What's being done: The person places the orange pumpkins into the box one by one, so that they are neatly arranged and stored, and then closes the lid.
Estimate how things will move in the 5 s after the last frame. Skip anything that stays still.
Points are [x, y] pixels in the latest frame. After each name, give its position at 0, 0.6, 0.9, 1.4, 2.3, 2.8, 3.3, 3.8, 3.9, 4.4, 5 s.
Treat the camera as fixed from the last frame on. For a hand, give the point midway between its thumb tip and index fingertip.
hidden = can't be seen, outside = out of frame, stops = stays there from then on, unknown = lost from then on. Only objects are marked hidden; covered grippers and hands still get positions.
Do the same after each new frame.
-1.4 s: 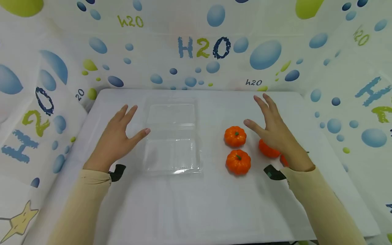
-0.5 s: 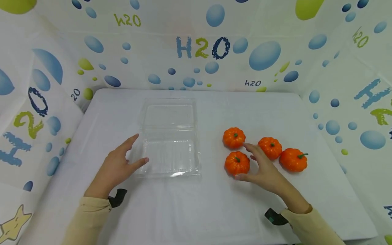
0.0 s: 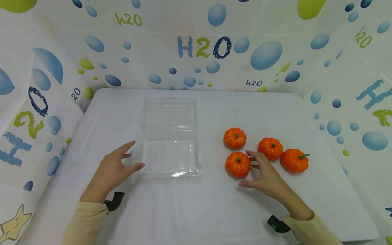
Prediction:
small orange pumpkin: [238, 165] [238, 165] [236, 164] [226, 159] [195, 139] [175, 127] [162, 135] [155, 142] [154, 142] [155, 145] [157, 145]
right hand: [237, 168] [236, 167] [234, 167] [224, 160] [198, 136] [178, 128] [165, 133] [159, 139] [157, 139] [156, 142] [158, 143]

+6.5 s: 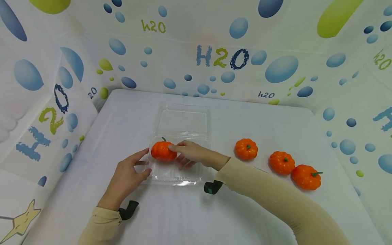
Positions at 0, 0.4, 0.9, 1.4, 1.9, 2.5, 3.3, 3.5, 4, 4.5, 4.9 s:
small orange pumpkin: [246, 149] [246, 149] [246, 149] [246, 149] [246, 149] [246, 149] [247, 150] [246, 150] [237, 151] [229, 151] [227, 146]
right hand: [168, 149] [179, 142] [222, 122] [251, 111] [249, 128] [243, 144] [239, 150] [237, 149] [232, 149] [225, 148] [224, 143]

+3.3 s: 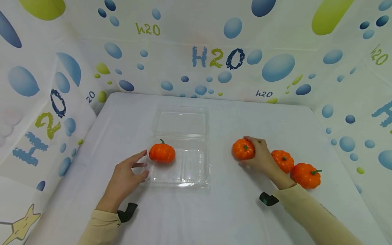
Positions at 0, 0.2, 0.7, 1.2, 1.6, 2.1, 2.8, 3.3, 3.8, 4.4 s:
small orange pumpkin: [243, 150] [242, 150] [233, 151] [224, 151] [222, 146] [213, 145] [200, 148] [195, 151] [194, 156] [194, 156]
right hand: [237, 149] [235, 149] [230, 149] [223, 148] [221, 143] [214, 143] [202, 145] [195, 147] [192, 152] [190, 152]

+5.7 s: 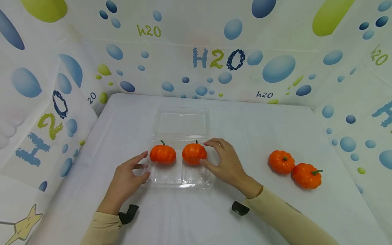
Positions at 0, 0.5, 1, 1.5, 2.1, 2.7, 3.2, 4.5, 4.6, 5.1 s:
small orange pumpkin: [281, 162] [281, 162] [281, 162] [281, 162] [281, 162] [281, 162] [281, 162] [226, 163] [221, 164] [203, 169]
right hand: [198, 152] [209, 155] [231, 154] [265, 148] [278, 153] [277, 161] [275, 164] [224, 162] [219, 163] [201, 164]

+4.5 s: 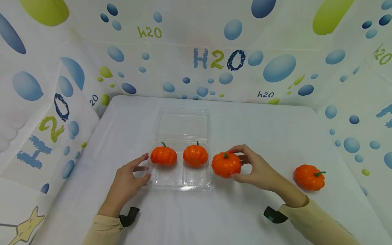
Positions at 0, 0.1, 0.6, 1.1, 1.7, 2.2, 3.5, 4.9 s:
small orange pumpkin: [226, 165] [222, 166] [203, 171] [187, 170] [175, 175] [170, 175] [165, 174] [165, 175]
right hand: [225, 164] [220, 165] [202, 165] [188, 165] [175, 170] [170, 172] [169, 174] [240, 167]

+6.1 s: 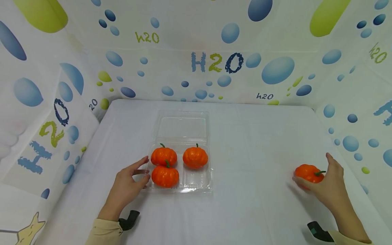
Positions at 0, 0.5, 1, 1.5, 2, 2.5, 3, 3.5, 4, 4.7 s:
small orange pumpkin: [309, 175] [309, 175] [308, 177] [292, 174] [269, 172] [236, 177] [212, 171] [200, 174] [197, 176] [197, 177]
right hand: [307, 165] [306, 173] [303, 176] [287, 173] [268, 170] [238, 174] [216, 169] [202, 171] [196, 174] [193, 177]

